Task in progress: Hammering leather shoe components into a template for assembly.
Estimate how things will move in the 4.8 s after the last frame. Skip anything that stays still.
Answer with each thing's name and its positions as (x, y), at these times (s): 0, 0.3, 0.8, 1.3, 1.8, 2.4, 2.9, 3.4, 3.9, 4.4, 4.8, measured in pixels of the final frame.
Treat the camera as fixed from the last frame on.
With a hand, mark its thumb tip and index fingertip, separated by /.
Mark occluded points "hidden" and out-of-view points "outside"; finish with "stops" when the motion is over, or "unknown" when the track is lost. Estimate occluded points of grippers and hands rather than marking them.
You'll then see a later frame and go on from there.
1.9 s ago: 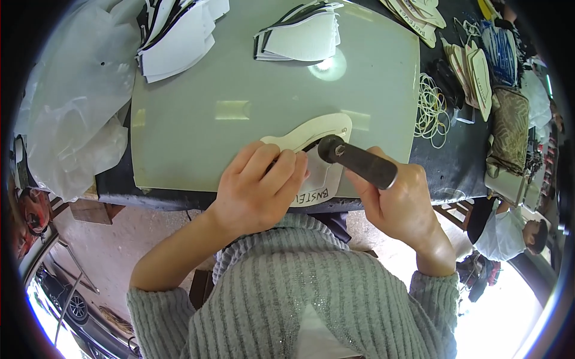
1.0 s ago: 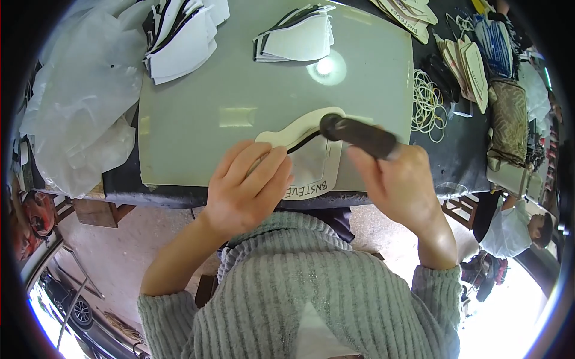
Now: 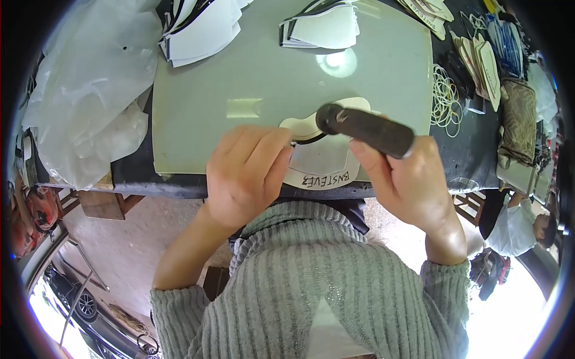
metal hammer with wooden handle: (367, 130) (344, 149) (346, 146) (331, 146) (327, 125) (344, 128) (392, 145) (371, 135) (388, 138) (383, 126) (383, 127)
white leather piece with black edge: (319, 154) (319, 154) (316, 156) (308, 157) (315, 155) (316, 152) (302, 117) (285, 75) (221, 0) hidden hidden
white leather piece with black edge: (323, 27) (323, 27) (323, 27) (323, 27) (323, 27) (323, 27) (323, 27) (323, 27) (323, 27) (337, 22) (320, 13)
left hand: (287, 150)/(282, 142) (286, 141)/(289, 133) (287, 134)/(285, 129) (276, 140)/(278, 122) (283, 140)/(280, 127) (285, 136)/(277, 127) (351, 155)/(311, 140) (259, 63)/(256, 91) (258, 25)/(238, 22) (335, 42)/(329, 22) (317, 2)/(296, 17)
right hand: (358, 149)/(363, 137) (344, 165)/(364, 164) (339, 162)/(365, 158) (323, 162)/(355, 155) (331, 139)/(350, 132) (345, 141)/(365, 142) (397, 111)/(375, 141) (369, 99)/(352, 120) (385, 110)/(364, 115) (390, 96)/(373, 111) (385, 86)/(363, 102)

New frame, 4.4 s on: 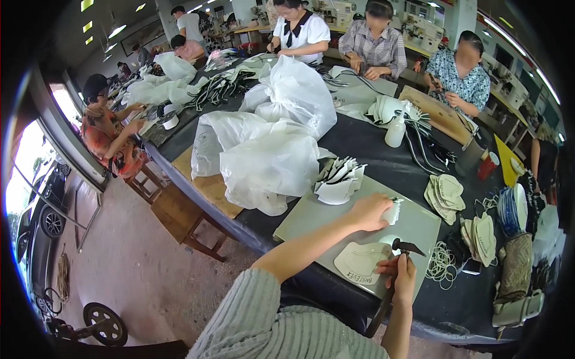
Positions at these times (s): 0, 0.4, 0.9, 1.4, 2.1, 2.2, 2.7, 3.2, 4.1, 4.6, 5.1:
metal hammer with wooden handle: (396, 272) (396, 271) (402, 268) (386, 275) (394, 278) (396, 278) (386, 268) (381, 270) (395, 278) (396, 276) (391, 271)
white leather piece with black edge: (391, 212) (385, 205) (401, 244) (356, 242) (364, 262) (366, 263) (360, 258) (352, 243) (363, 263) stops
left hand: (386, 223)/(387, 211) (384, 198)/(373, 203) (387, 266)/(396, 257) (359, 240)/(348, 242) (363, 267)/(356, 261) (364, 267)/(355, 261) (361, 262)/(353, 256) (349, 242)/(339, 242) (360, 265)/(361, 250) (359, 265)/(361, 249) (353, 259)/(351, 245)
right hand: (404, 254)/(393, 263) (402, 247)/(389, 256) (406, 245)/(399, 247) (377, 270)/(374, 274) (389, 267)/(385, 270) (391, 267)/(386, 270) (379, 269)/(377, 273) (377, 267)/(372, 270) (389, 271)/(384, 275) (389, 269)/(384, 272) (382, 270)/(379, 269)

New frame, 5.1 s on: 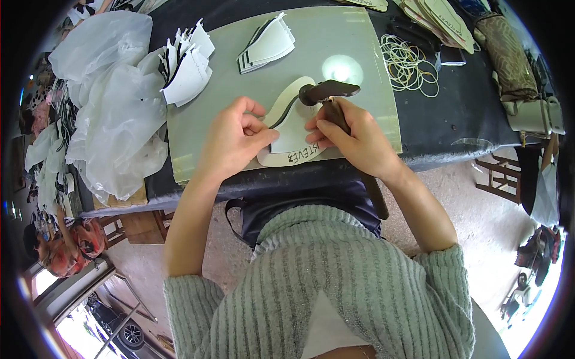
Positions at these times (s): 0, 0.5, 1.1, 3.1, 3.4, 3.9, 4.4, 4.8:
metal hammer with wooden handle: (336, 115) (335, 115) (332, 116) (341, 106) (335, 108) (337, 99) (325, 110) (331, 102)
white leather piece with black edge: (292, 129) (293, 129) (292, 132) (306, 128) (308, 127) stops
left hand: (273, 134)/(260, 118) (276, 136)/(264, 120) (278, 143)/(265, 125) (299, 132)/(299, 109) (299, 130)/(300, 109) (305, 142)/(307, 122) (302, 138)/(300, 116) (301, 144)/(298, 121)
right hand: (321, 122)/(317, 121) (321, 120)/(319, 121) (320, 124)/(321, 124) (345, 121)/(362, 116) (342, 120)/(362, 113) (339, 113)/(359, 106) (333, 118)/(355, 110) (331, 116)/(356, 110)

